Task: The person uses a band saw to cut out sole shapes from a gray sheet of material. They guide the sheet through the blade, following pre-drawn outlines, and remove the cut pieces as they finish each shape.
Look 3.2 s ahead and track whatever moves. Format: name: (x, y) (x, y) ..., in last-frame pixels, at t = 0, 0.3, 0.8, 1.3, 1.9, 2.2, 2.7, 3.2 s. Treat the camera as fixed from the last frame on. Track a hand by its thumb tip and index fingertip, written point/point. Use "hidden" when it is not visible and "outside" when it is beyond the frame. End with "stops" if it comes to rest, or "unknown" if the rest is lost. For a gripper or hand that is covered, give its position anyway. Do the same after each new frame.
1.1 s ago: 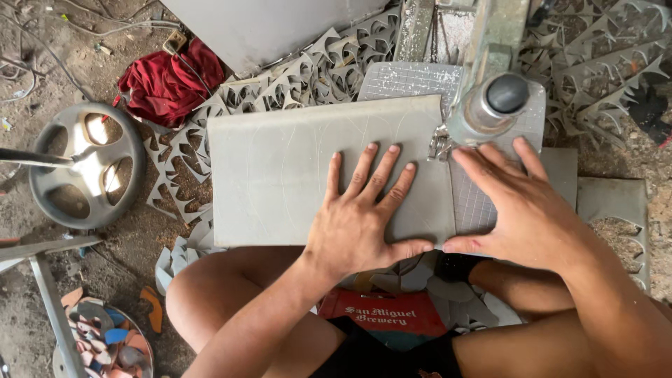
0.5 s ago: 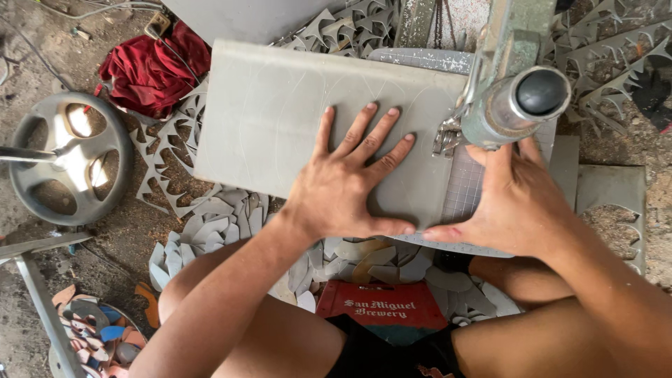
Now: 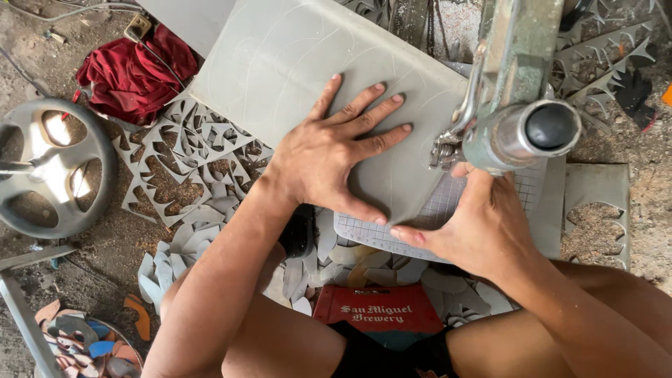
gray sheet with drawn outlines: (331, 100) (325, 115) (319, 141) (326, 119) (328, 108) (327, 105) (325, 96) (326, 88)
left hand: (385, 224)/(405, 131) (398, 232)/(400, 131) (420, 242)/(409, 146) (412, 230)/(407, 136) (415, 217)/(403, 124) (415, 213)/(404, 120) (418, 203)/(403, 109) (420, 195)/(405, 100)
right hand: (401, 234)/(463, 169) (415, 238)/(466, 151) (426, 243)/(459, 109) (424, 235)/(461, 102) (426, 223)/(469, 101) (428, 217)/(468, 90) (436, 195)/(465, 79) (449, 139)/(460, 71)

